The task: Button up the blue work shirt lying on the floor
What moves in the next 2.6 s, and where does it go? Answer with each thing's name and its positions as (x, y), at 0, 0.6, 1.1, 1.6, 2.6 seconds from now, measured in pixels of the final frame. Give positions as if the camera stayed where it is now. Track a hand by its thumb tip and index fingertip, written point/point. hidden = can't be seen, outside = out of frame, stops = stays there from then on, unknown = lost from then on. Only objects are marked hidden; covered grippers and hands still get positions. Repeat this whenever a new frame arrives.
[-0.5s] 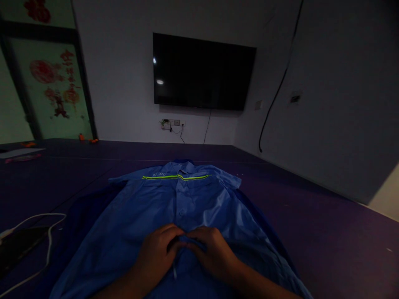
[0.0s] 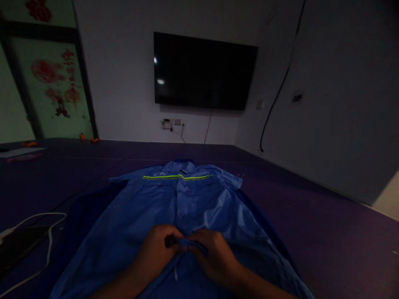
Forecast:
left hand: (185, 248)/(184, 244) (180, 243)/(185, 248) (180, 241)/(180, 256) (180, 247)/(185, 254) (181, 256)/(188, 254)
right hand: (190, 248)/(183, 243) (194, 248)/(185, 243) (196, 249)/(187, 247) (197, 251)/(188, 250) (193, 241)/(190, 246)

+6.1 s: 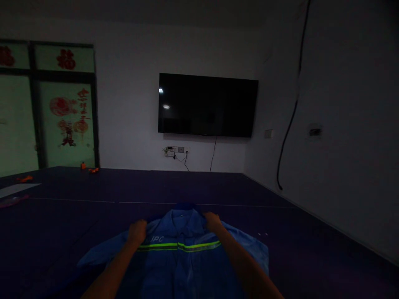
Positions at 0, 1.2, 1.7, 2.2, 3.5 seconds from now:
light blue work shirt: (178, 272) hidden outside outside outside

